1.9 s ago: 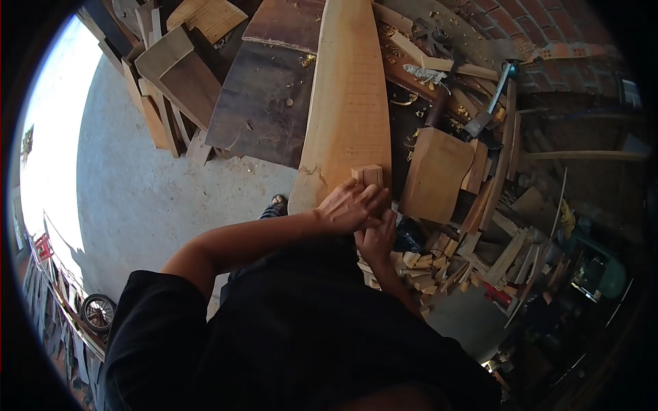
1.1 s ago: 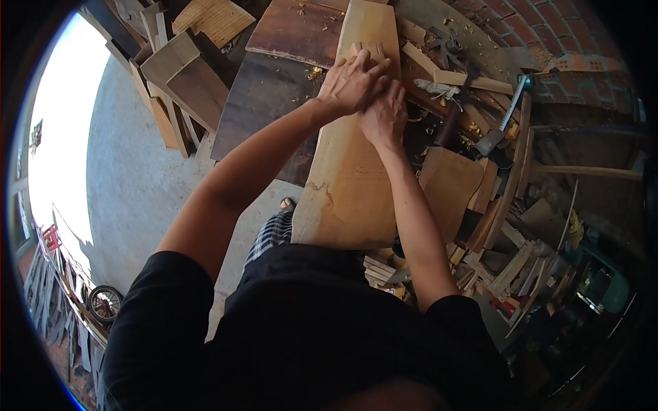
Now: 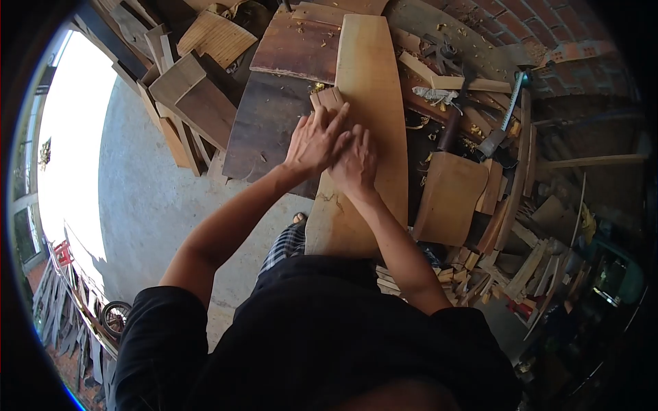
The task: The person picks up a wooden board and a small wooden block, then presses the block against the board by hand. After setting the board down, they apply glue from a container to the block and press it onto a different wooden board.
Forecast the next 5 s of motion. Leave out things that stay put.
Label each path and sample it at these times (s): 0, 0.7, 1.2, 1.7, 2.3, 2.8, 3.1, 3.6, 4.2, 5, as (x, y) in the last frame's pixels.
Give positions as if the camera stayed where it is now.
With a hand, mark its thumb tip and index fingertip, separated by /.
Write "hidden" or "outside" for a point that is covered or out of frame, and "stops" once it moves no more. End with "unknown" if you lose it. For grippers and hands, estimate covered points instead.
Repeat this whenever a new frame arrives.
wide tapered light wooden board: (370, 111) (370, 111) (370, 111) (370, 111) (369, 138) (331, 145) (374, 157) (346, 172) (335, 154) (336, 152)
small wooden sanding block: (332, 111) (384, 10) (366, 144) (472, 133) (477, 142) (477, 142) (477, 142) (477, 142) (477, 142) (477, 125)
left hand: (346, 136)/(344, 104) (395, 24)/(397, 10) (381, 170)/(382, 135) (301, 239)/(298, 222) (322, 243)/(323, 238) (285, 246)/(292, 238) (292, 244)/(307, 235) (278, 245)/(302, 232) (290, 251)/(305, 248) (301, 241)/(299, 245)
right hand: (333, 148)/(344, 135) (373, 35)/(389, 25) (361, 171)/(375, 156) (464, 137)/(483, 118) (398, 246)/(396, 241) (358, 255)/(359, 248) (395, 294)/(405, 278) (301, 296)/(289, 290) (317, 263)/(326, 248) (453, 136)/(483, 132)

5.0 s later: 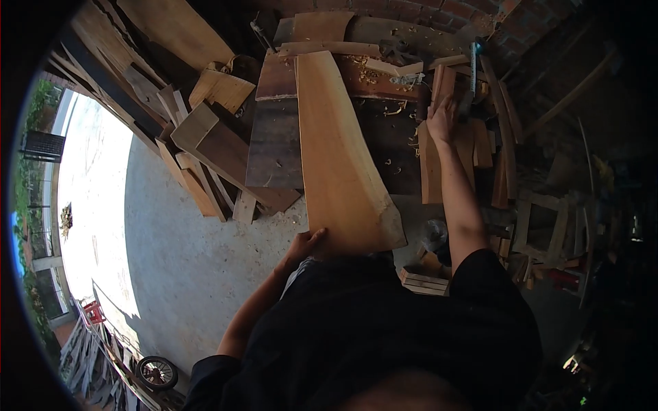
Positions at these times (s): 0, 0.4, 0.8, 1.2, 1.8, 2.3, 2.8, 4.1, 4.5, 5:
wide tapered light wooden board: (337, 149) (305, 77) stops
small wooden sanding block: (442, 90) (446, 87) (342, 173) (318, 87) (324, 130) (315, 90) (325, 91) (329, 149) (297, 56) (352, 185)
left hand: (322, 227)/(322, 238) (313, 226)/(303, 226) (339, 172)/(326, 148) (313, 83)/(306, 69) (320, 139)/(307, 114) (314, 97)/(303, 76) (319, 101)/(313, 76) (329, 161)/(312, 133) (296, 65)/(286, 48) (330, 208)/(310, 179)
right hand: (427, 107)/(450, 95) (438, 93)/(458, 80) (343, 201)/(340, 171) (317, 110)/(316, 82) (330, 156)/(320, 121) (322, 112)/(310, 81) (329, 116)/(324, 83) (336, 171)/(320, 143) (299, 75)/(291, 54) (359, 205)/(352, 173)

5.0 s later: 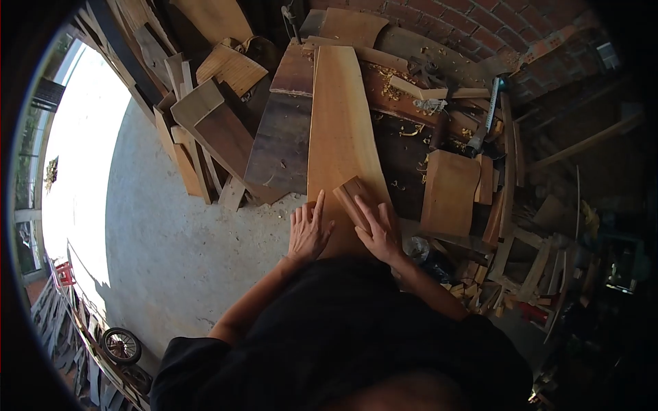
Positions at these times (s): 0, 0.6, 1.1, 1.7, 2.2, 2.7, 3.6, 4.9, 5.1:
wide tapered light wooden board: (342, 139) (344, 163) (332, 199) (404, 218) (525, 257) (478, 282) (437, 242) (420, 230) (420, 230)
small wooden sanding block: (357, 202) (417, 155) stops
narrow brown wooden board: hidden hidden hidden (335, 168) (335, 168) (335, 168) (335, 168) (358, 181) (345, 204)
left hand: (332, 222)/(317, 190) (322, 233)/(319, 228) (296, 238)/(314, 237) (352, 274)/(354, 260) (427, 305)/(430, 288) (434, 288)/(431, 264) (355, 304)/(352, 296) (355, 246)/(349, 248) (341, 264)/(338, 264)
right hand: (361, 224)/(362, 193) (374, 218)/(395, 201) (351, 243)/(366, 224) (428, 275)/(428, 259) (593, 252)/(586, 219) (491, 279)/(494, 268) (441, 243)/(441, 237) (399, 252)/(396, 248) (385, 245)/(369, 245)

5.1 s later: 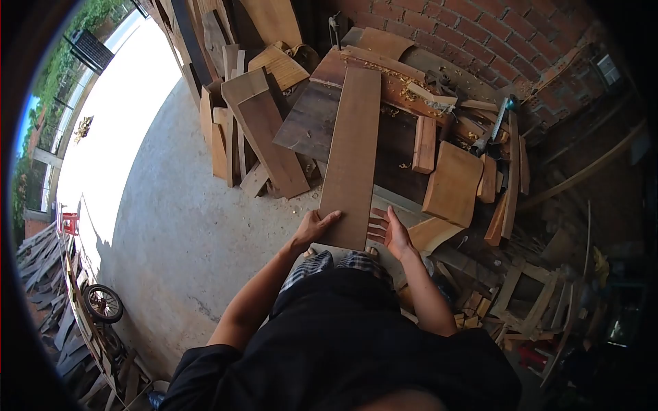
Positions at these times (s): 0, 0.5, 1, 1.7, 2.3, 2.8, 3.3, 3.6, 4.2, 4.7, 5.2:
small wooden sanding block: (425, 144) (425, 144) (425, 144) (415, 141) (349, 130) (367, 59) (355, 144) (387, 70) (361, 140) (363, 54) (346, 148)
narrow brown wooden board: (354, 154) (349, 145) (358, 128) (363, 127) (367, 106) stops
left hand: (341, 211)/(339, 220) (327, 202)/(327, 207) (331, 182)/(321, 193) (336, 184)/(321, 196) (343, 131)/(334, 115) (365, 57)/(355, 49) (354, 146)/(342, 122) (382, 68)/(377, 54) (353, 147)/(351, 120) (358, 60)/(355, 45) (342, 159)/(336, 131)
right hand: (386, 209)/(372, 212) (351, 194)/(352, 191) (365, 181)/(371, 180) (408, 143)/(425, 124) (343, 146)/(347, 118) (362, 71)/(367, 51) (346, 164)/(354, 133) (374, 85)/(386, 62) (347, 159)/(358, 130) (356, 69)/(360, 50) (338, 168)/(346, 139)

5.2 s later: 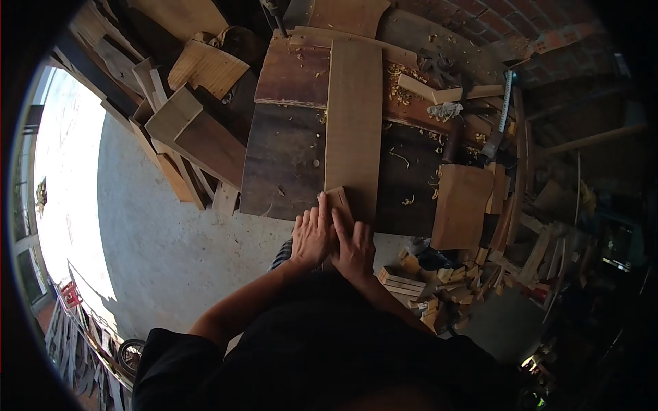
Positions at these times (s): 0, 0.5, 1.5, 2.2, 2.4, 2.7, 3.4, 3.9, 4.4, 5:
small wooden sanding block: (338, 213) (383, 50) (379, 67) (345, 193) (346, 117) (341, 57) (425, 203) stops
narrow brown wooden board: (353, 144) (353, 144) (353, 144) (353, 144) (353, 144) (353, 144) (353, 144) (368, 173) (375, 204) (341, 171)
left hand: (335, 222)/(319, 188) (374, 56)/(375, 28) (376, 79)/(369, 47) (341, 209)/(328, 173) (340, 135)/(328, 96) (340, 65)/(327, 37) (321, 242)/(316, 227) (342, 257)/(356, 255) (349, 249)/(367, 248) (328, 219)/(331, 217)
right hand: (335, 237)/(337, 206) (367, 70)/(382, 39) (369, 90)/(380, 58) (340, 215)/(343, 186) (341, 140)/(344, 108) (339, 83)/(343, 49) (378, 237)/(401, 214) (343, 275)/(357, 253) (375, 310)/(388, 276) (345, 268)/(349, 244)

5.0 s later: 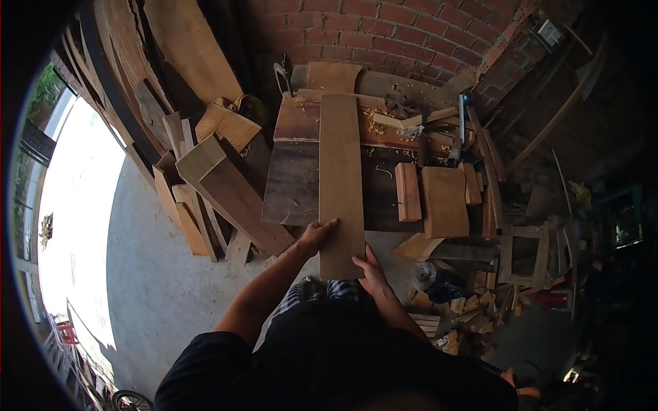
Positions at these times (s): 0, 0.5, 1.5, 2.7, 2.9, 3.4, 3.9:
small wooden sanding block: (408, 192) (408, 189) (328, 122) (355, 97) (354, 103) (355, 149) (357, 113)
narrow brown wooden board: (340, 183) (342, 182) (343, 154) stops
left hand: (335, 219)/(337, 223) (334, 242)/(333, 247) (330, 123)/(311, 112) (354, 96)/(344, 82) (352, 106)/(342, 89) (354, 154)/(342, 131) (354, 119)/(345, 98)
right hand: (353, 257)/(354, 240) (399, 213)/(411, 197) (330, 143)/(332, 115) (350, 115)/(357, 91) (349, 125)/(356, 98) (350, 172)/(357, 143) (350, 133)/(358, 108)

